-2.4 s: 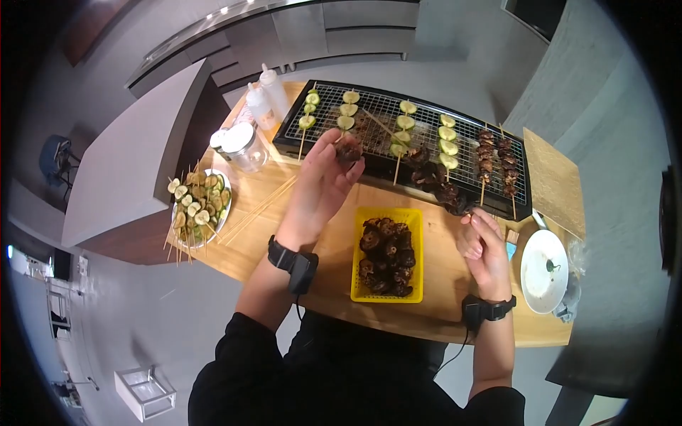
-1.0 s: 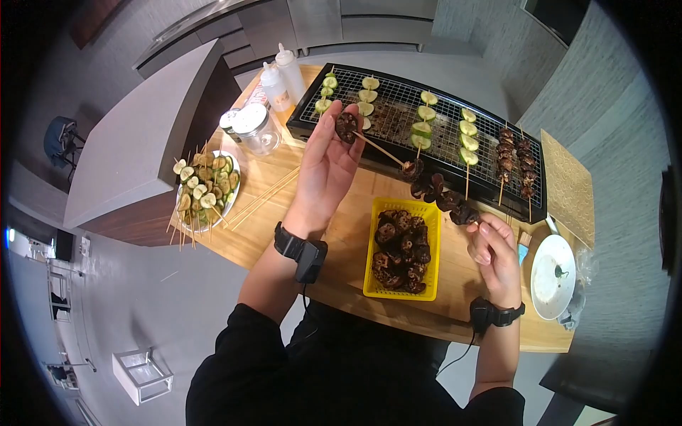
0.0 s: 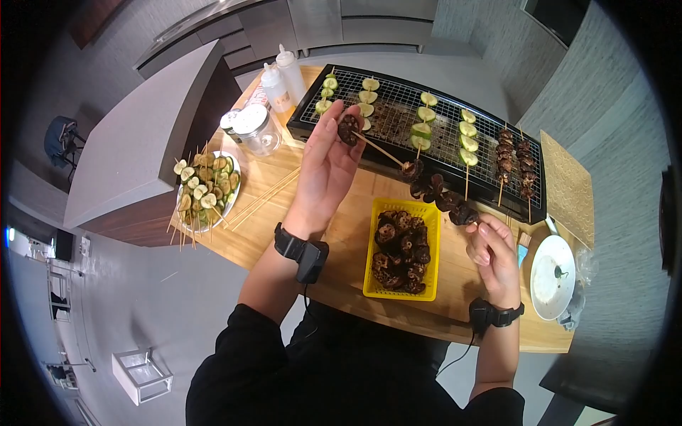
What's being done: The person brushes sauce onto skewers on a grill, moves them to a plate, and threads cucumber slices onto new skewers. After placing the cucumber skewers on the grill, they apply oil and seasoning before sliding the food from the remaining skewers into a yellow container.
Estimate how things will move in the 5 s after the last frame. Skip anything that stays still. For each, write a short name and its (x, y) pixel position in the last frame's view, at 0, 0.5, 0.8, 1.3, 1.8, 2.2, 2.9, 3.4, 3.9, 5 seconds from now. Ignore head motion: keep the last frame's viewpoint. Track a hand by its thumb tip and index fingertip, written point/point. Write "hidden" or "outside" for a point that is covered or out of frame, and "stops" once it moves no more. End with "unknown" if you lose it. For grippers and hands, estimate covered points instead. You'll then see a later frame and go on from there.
mushroom skewer: (426, 185) (424, 188) (424, 184) (456, 159) (458, 159) (460, 159) (474, 157) (450, 169) (439, 176) (435, 178)
dark mushroom piece: (348, 129) (350, 145) (378, 165) (420, 196) (420, 196) (421, 194) (406, 154) (374, 121) (368, 123) (369, 127)
left hand: (327, 122)/(338, 101) (339, 125)/(341, 103) (347, 128)/(351, 108) (403, 168)/(409, 165) (415, 192)/(429, 190) (410, 195)/(423, 191) (430, 167)/(433, 152) (374, 127)/(376, 112) (375, 127)/(376, 109) (378, 132)/(382, 111)
right hand: (483, 224)/(472, 227) (483, 222)/(470, 226) (480, 223)/(468, 225) (503, 212)/(490, 212) unknown

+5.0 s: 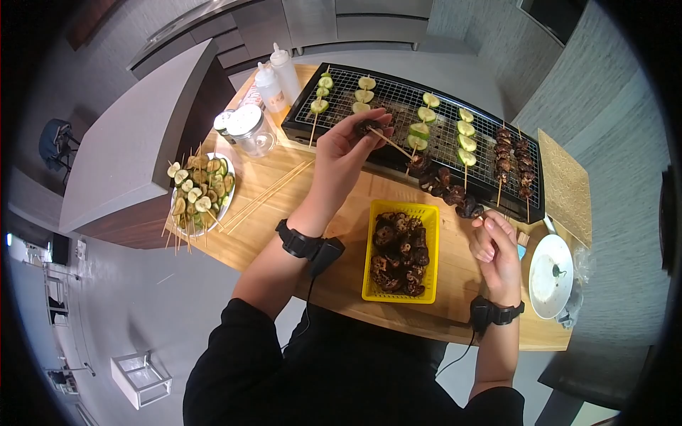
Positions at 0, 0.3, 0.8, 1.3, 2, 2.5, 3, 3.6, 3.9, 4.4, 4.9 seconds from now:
mushroom skewer: (434, 179) (433, 179) (433, 178) (430, 180) (437, 188) (547, 202) (557, 274) (548, 275) stops
dark mushroom piece: (367, 128) (369, 130) (373, 130) (405, 152) (409, 162) (536, 175) (554, 254) (549, 251) stops
left hand: (376, 133)/(380, 111) (378, 137)/(384, 113) (354, 117)/(385, 112) (387, 146)/(406, 138) (402, 161)/(417, 139) (402, 155)/(415, 157) (419, 173)/(422, 181) (431, 221)/(430, 221) (425, 247)/(424, 238) (418, 253)/(426, 239) (416, 251)/(425, 238)
right hand: (489, 219)/(476, 221) (489, 219)/(475, 221) (490, 219)/(476, 222) (484, 222)/(474, 225) (483, 223)/(471, 225) (561, 275)/(555, 266) (555, 316)/(552, 310) (546, 314)/(548, 314) (557, 317)/(558, 319) (503, 307)/(509, 308) (501, 308)/(506, 311)

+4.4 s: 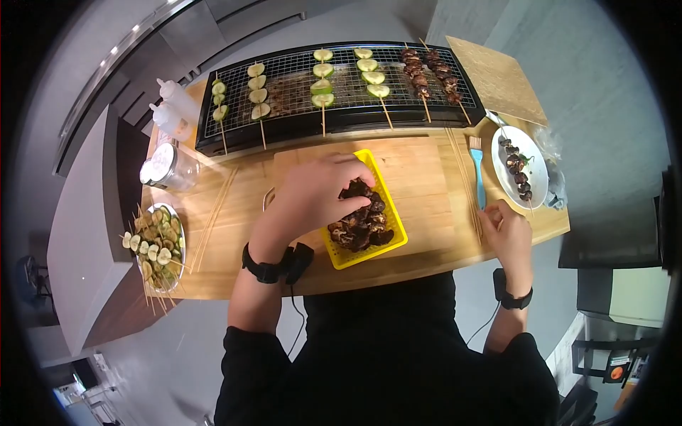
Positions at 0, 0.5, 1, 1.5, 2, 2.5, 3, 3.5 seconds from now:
left hand: (366, 202)/(367, 185) (363, 201)/(366, 184) (364, 201)/(364, 186) (367, 199)/(363, 184) (369, 184)/(364, 176) (367, 182)/(362, 175) (365, 179)/(360, 173) (365, 178)/(358, 171)
right hand: (483, 215)/(491, 214) (482, 218)/(489, 219) (486, 218)/(491, 219) (484, 216)/(488, 217) (478, 215)/(485, 217) (440, 255)/(445, 253) (459, 312)/(462, 312) (451, 325)/(449, 312)

